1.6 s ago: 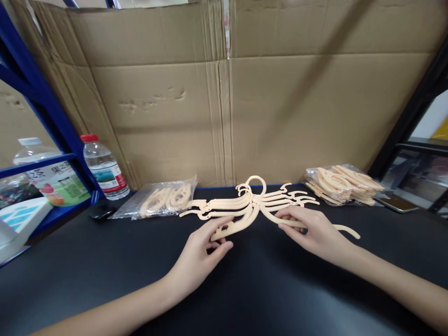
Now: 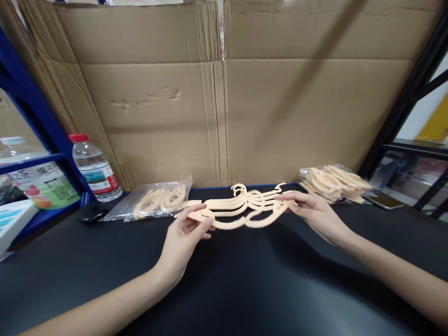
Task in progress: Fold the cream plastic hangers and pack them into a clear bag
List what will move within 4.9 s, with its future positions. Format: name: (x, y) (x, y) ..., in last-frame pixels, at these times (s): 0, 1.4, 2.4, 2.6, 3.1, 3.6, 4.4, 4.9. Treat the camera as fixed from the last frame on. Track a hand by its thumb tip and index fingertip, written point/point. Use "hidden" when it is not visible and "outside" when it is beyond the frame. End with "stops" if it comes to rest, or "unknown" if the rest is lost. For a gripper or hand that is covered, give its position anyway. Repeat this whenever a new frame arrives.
cream plastic folding hanger: (246, 220) (246, 258) (248, 253) (248, 253) (246, 250) stops
left hand: (214, 217)/(207, 206) (238, 241)/(236, 235) (230, 260)/(245, 247) (232, 258)/(246, 248) (232, 256)/(244, 242) (229, 255)/(242, 244) (217, 239)/(226, 233) (217, 240)/(228, 237)
right hand: (285, 205)/(275, 199) (268, 275)/(244, 249) (264, 278)/(248, 234) (265, 278)/(248, 236) (262, 274)/(246, 235) (263, 272)/(245, 237) (281, 212)/(269, 206) (281, 211)/(274, 208)

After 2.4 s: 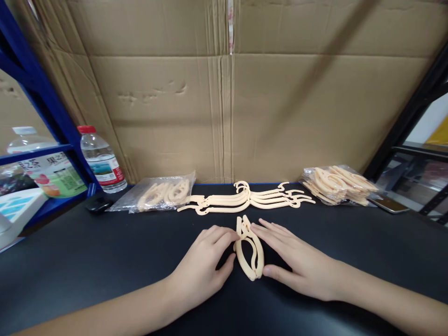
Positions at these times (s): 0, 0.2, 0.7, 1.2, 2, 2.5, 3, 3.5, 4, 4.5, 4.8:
cream plastic folding hanger: (250, 202) (250, 202) (250, 202) (250, 202) (250, 202) (252, 202) (253, 205) (257, 193) (267, 177) (247, 197) (246, 197)
left hand: (232, 254)/(247, 242) (234, 252)/(247, 243) (233, 251)/(246, 238) (231, 249)/(244, 239) (219, 234)/(228, 227) (220, 234)/(230, 232) (219, 235)/(229, 229) (216, 230)/(225, 222) (212, 214)/(209, 205) (220, 224)/(217, 197) (216, 219)/(221, 202)
right hand: (265, 273)/(250, 230) (266, 273)/(250, 232) (263, 269)/(248, 231) (264, 267)/(247, 233) (284, 210)/(272, 203) (284, 209)/(276, 205) (281, 209)/(281, 211) (290, 196)/(288, 197) (294, 191)/(290, 188) (283, 205)/(278, 202) (285, 205)/(275, 201)

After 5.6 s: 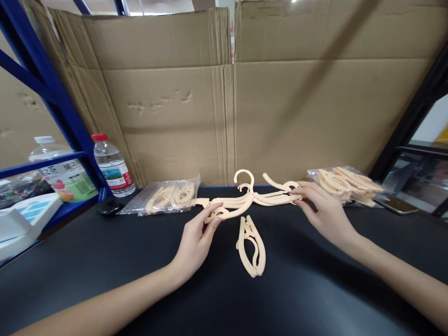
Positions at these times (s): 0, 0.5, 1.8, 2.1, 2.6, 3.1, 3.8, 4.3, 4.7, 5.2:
cream plastic folding hanger: (251, 246) (251, 246) (251, 246) (251, 246) (251, 246) (250, 245) (243, 234) (242, 234) stops
cream plastic folding hanger: (252, 196) (252, 195) (261, 251) (259, 251) (272, 232) (272, 238) (266, 234) stops
left hand: (220, 216)/(222, 203) (220, 209)/(219, 199) (251, 241)/(250, 228) (249, 239)/(248, 228) (242, 241)/(247, 223) (251, 276)/(265, 260) (243, 259)/(257, 246) (242, 258)/(255, 243) (240, 247)/(253, 236) (223, 228)/(233, 224)
right hand: (299, 198)/(291, 196) (295, 201)/(286, 190) (277, 272)/(259, 259) (277, 263)/(268, 269) (276, 229)/(264, 231) (278, 252)/(269, 237) (278, 259)/(265, 254) (277, 256)/(267, 249) (280, 224)/(276, 222) (289, 209)/(281, 202)

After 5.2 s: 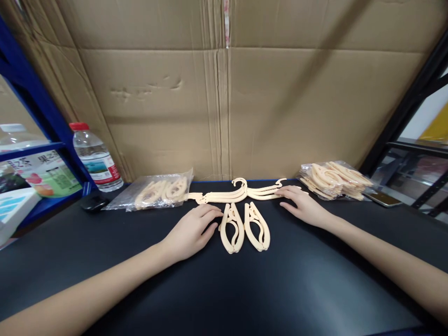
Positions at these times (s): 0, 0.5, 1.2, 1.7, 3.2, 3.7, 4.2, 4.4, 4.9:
cream plastic folding hanger: (247, 195) (248, 195) (251, 191) (266, 172) (242, 190) (243, 190) (240, 190) (239, 189) (246, 231)
left hand: (215, 223)/(226, 218) (216, 223)/(225, 220) (215, 223)/(224, 219) (213, 217)/(216, 208) (215, 216)/(225, 210) (215, 216)/(225, 211) (215, 215)/(224, 210) (214, 214)/(224, 209) (222, 212)/(218, 203)
right hand: (282, 203)/(274, 196) (282, 202)/(274, 197) (283, 196)/(282, 199) (295, 184)/(296, 185) (296, 196)/(281, 191) (298, 195)/(282, 192) (287, 200)/(275, 192) (283, 199)/(280, 186) (283, 199)/(278, 190)

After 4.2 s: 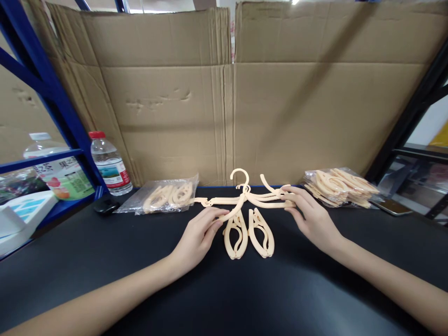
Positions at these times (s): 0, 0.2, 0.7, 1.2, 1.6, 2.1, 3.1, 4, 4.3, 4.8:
cream plastic folding hanger: (236, 235) (236, 235) (236, 235) (236, 235) (236, 235) (236, 235) (236, 231) (237, 230) (233, 224) (228, 224)
cream plastic folding hanger: (261, 233) (261, 233) (261, 233) (261, 233) (261, 233) (261, 233) (261, 233) (260, 231) (254, 224) (251, 223)
cream plastic folding hanger: (245, 196) (245, 196) (252, 236) (249, 247) (249, 244) (250, 246) (284, 222) (283, 230) (276, 224) (273, 225)
left hand: (221, 220)/(230, 215) (220, 218)/(229, 214) (228, 217)/(224, 208) (240, 233)/(240, 227) (243, 237)/(243, 231) (245, 241)/(244, 233) (249, 276)/(259, 243) (260, 314)/(266, 251) (250, 291)/(259, 241) (243, 275)/(254, 236)
right hand: (291, 206)/(280, 199) (288, 205)/(284, 192) (287, 206)/(283, 196) (272, 253)/(257, 244) (275, 258)/(255, 239) (277, 270)/(256, 246) (283, 209)/(280, 217) (264, 272)/(258, 227) (253, 258)/(255, 218) (265, 216)/(260, 200)

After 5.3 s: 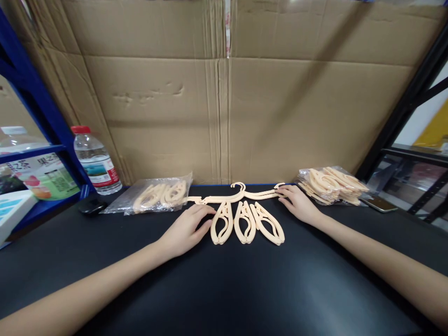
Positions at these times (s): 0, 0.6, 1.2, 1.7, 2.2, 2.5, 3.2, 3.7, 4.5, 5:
cream plastic folding hanger: (244, 194) (246, 196) (246, 188) (265, 167) (253, 188) (241, 194) (240, 195) (239, 195) (248, 240) (236, 247)
left hand: (213, 219)/(219, 215) (211, 224)/(223, 221) (211, 222)/(222, 218) (210, 215)/(213, 212) (215, 217)/(202, 187) (214, 219)/(219, 200) (213, 215)/(219, 206) (212, 213)/(216, 203) (223, 220)/(219, 224) (231, 229)/(231, 229)
right hand: (281, 197)/(275, 192) (278, 199)/(272, 195) (280, 192)/(278, 193) (295, 182)/(295, 181) (287, 194)/(285, 194) (281, 203)/(276, 203) (287, 201)/(276, 199) (278, 206)/(273, 197) (280, 205)/(279, 193) (266, 263)/(245, 250)

